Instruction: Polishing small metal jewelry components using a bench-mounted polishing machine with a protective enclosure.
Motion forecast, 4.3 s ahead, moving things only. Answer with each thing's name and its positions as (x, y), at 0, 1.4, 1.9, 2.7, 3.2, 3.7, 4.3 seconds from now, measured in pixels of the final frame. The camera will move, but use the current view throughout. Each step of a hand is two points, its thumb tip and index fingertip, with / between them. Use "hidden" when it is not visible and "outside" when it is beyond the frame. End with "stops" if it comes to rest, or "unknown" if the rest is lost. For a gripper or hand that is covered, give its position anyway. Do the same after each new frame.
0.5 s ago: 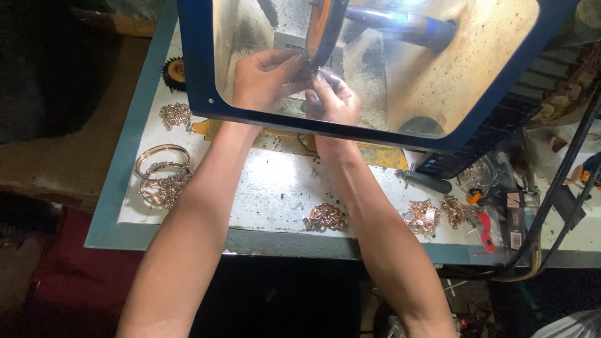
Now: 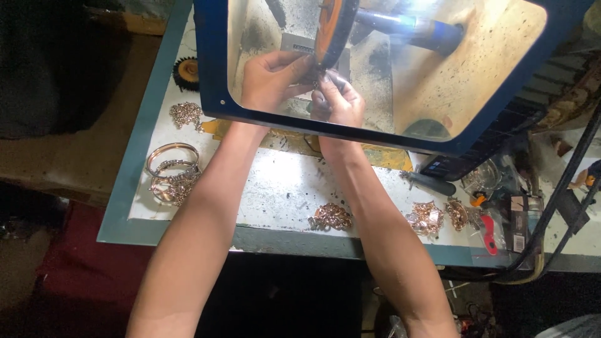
right hand: (320, 76)/(320, 76) (322, 83)/(318, 81) (318, 81)/(315, 76) (316, 81)/(311, 74) (317, 81)/(308, 75) (318, 76)/(310, 76) (318, 78)/(308, 71)

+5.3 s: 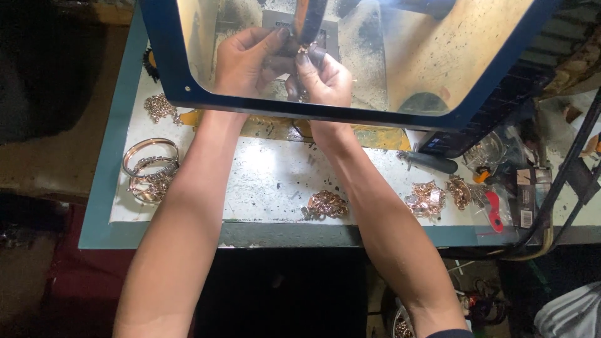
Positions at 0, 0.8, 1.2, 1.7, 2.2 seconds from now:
gold chain bracelet: (302, 52) (294, 59) (297, 66) (290, 81) (295, 124)
left hand: (286, 34)/(288, 34) (289, 39)/(293, 49) (298, 62)/(290, 45) (297, 72)/(291, 55) (292, 65)/(287, 42)
right hand: (298, 53)/(288, 51) (282, 66)/(274, 73) (280, 73)/(290, 89) (276, 85)/(284, 94) (309, 144)/(320, 143)

